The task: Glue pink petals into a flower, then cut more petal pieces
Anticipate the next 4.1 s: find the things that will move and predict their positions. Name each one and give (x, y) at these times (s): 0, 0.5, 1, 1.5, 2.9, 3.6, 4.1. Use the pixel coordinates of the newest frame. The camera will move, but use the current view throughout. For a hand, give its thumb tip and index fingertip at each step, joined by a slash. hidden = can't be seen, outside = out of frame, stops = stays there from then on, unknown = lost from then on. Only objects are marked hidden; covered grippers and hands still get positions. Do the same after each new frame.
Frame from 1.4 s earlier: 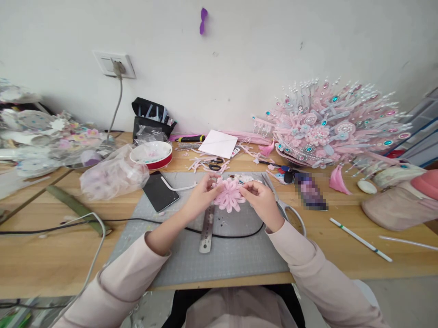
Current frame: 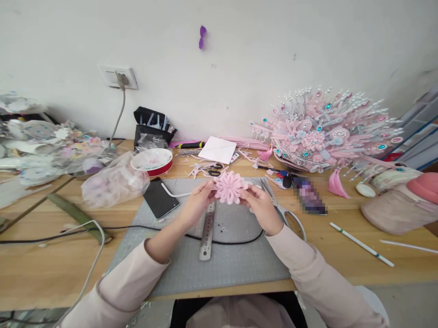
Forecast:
left hand: (217, 181)/(221, 183) (223, 188)/(221, 191) (224, 190)/(221, 189) (224, 191)/(220, 191) (218, 187)/(216, 192) (220, 187)/(214, 193) (230, 197)/(222, 187)
right hand: (239, 191)/(238, 189) (243, 189)/(242, 185) (241, 190)/(239, 186) (238, 192)/(237, 187) (233, 197)/(232, 193) stops

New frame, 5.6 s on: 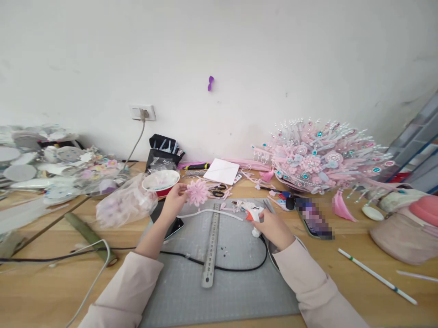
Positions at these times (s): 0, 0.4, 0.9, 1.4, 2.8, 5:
pink pipe-cleaner flower: (198, 192) (202, 202) stops
steel ruler: (213, 241) (213, 241) (213, 241) (213, 241) (210, 242) (197, 255)
left hand: (192, 192)/(189, 189) (197, 196)/(195, 194) (180, 189)/(182, 184) (214, 217)/(223, 217) (221, 238)/(226, 245) (223, 233)/(220, 232)
right hand: (254, 221)/(259, 220) (253, 218)/(259, 220) (257, 216)/(256, 216) (267, 223)/(256, 224) unknown

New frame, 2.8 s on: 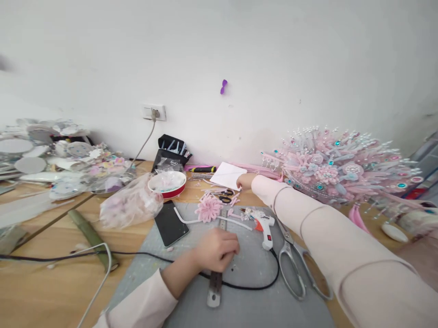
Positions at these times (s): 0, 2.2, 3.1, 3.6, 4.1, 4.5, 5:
steel ruler: (219, 255) (207, 272) (253, 291) (255, 290) (247, 303) stops
short pink pipe-cleaner piece: hidden (250, 200) (256, 230) (255, 234) (248, 242) stops
left hand: (230, 250)/(235, 258) (233, 245)/(230, 244) (259, 267)/(254, 263) (260, 270)/(250, 267) (246, 236)/(249, 232) (247, 241)/(248, 227) (250, 250)/(249, 226)

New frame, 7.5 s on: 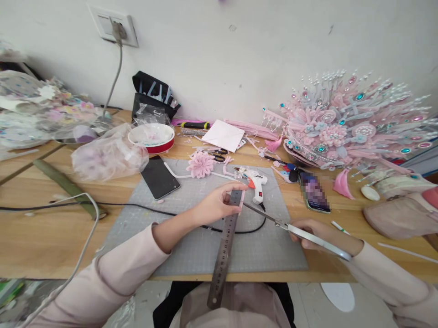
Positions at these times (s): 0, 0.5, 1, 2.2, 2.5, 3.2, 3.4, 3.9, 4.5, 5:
left hand: (243, 212)/(248, 190) (243, 212)/(249, 191) (243, 213)/(249, 192) (244, 214)/(250, 193) (244, 213)/(249, 193) (242, 213)/(249, 193) (242, 213)/(249, 193) (242, 212)/(248, 192) (237, 197)/(241, 193) (240, 215)/(248, 201)
right hand: (297, 247)/(298, 246) (295, 243)/(296, 244) (299, 250)/(297, 242) (299, 249)/(296, 242) (298, 248)/(297, 241) (295, 243)/(295, 241) (293, 243)/(295, 240) (290, 244)/(296, 240) stops

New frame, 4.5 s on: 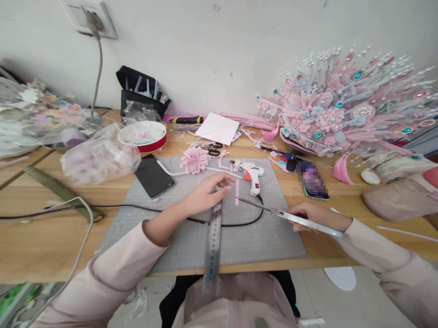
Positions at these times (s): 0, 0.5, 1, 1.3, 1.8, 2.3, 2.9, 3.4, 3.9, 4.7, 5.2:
large silver scissors: (285, 215) (283, 218) (280, 219) (280, 219) (280, 213) (287, 199) (282, 186) stops
short pink pipe-cleaner piece: (237, 191) (235, 196) (233, 195) (233, 193) (232, 183) (224, 179) (228, 182) (231, 186) (230, 188) (231, 196) (233, 192)
left hand: (231, 190)/(236, 186) (236, 208)/(244, 193) (232, 204)/(241, 192) (232, 201)/(240, 189) (232, 189)/(232, 174) (226, 181)/(227, 175) (234, 184)/(230, 185) (234, 186)/(233, 191) (234, 186)/(232, 192) (236, 199)/(229, 207) (236, 191)/(229, 201)
right hand: (287, 230)/(296, 228) (288, 230)/(293, 232) (289, 230)/(296, 232) (287, 230)/(295, 233) (278, 230)/(286, 226) (282, 208)/(281, 206) (276, 191)/(282, 189) (234, 193)/(232, 189) (234, 194)/(233, 196) (231, 198)/(230, 194) (233, 192)/(233, 194)

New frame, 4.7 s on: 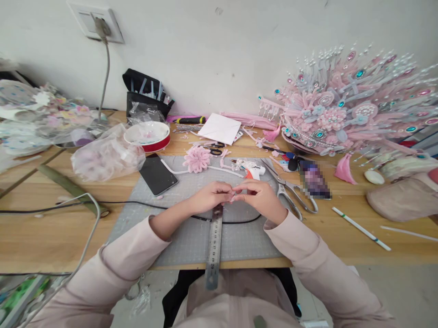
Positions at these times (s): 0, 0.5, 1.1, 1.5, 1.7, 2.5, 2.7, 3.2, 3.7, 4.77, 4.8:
short pink pipe-cleaner piece: (233, 193) (234, 190) (234, 187) (234, 186) (234, 186) (234, 184) (235, 184) (236, 188) stops
left hand: (237, 196)/(230, 204) (237, 189)/(230, 198) (238, 185)/(233, 192) (236, 184)/(232, 190) (235, 183)/(233, 188) (230, 176)/(233, 185) (239, 184)/(235, 188) (238, 186)/(234, 191) stops
right hand: (233, 196)/(231, 192) (235, 190)/(234, 192) (238, 188)/(234, 189) (238, 188)/(234, 190) (237, 190)/(234, 192) (239, 188)/(235, 192) (241, 188)/(236, 190) (240, 191)/(236, 195) (236, 189)/(238, 194) (236, 192)/(242, 195) (237, 191)/(243, 194)

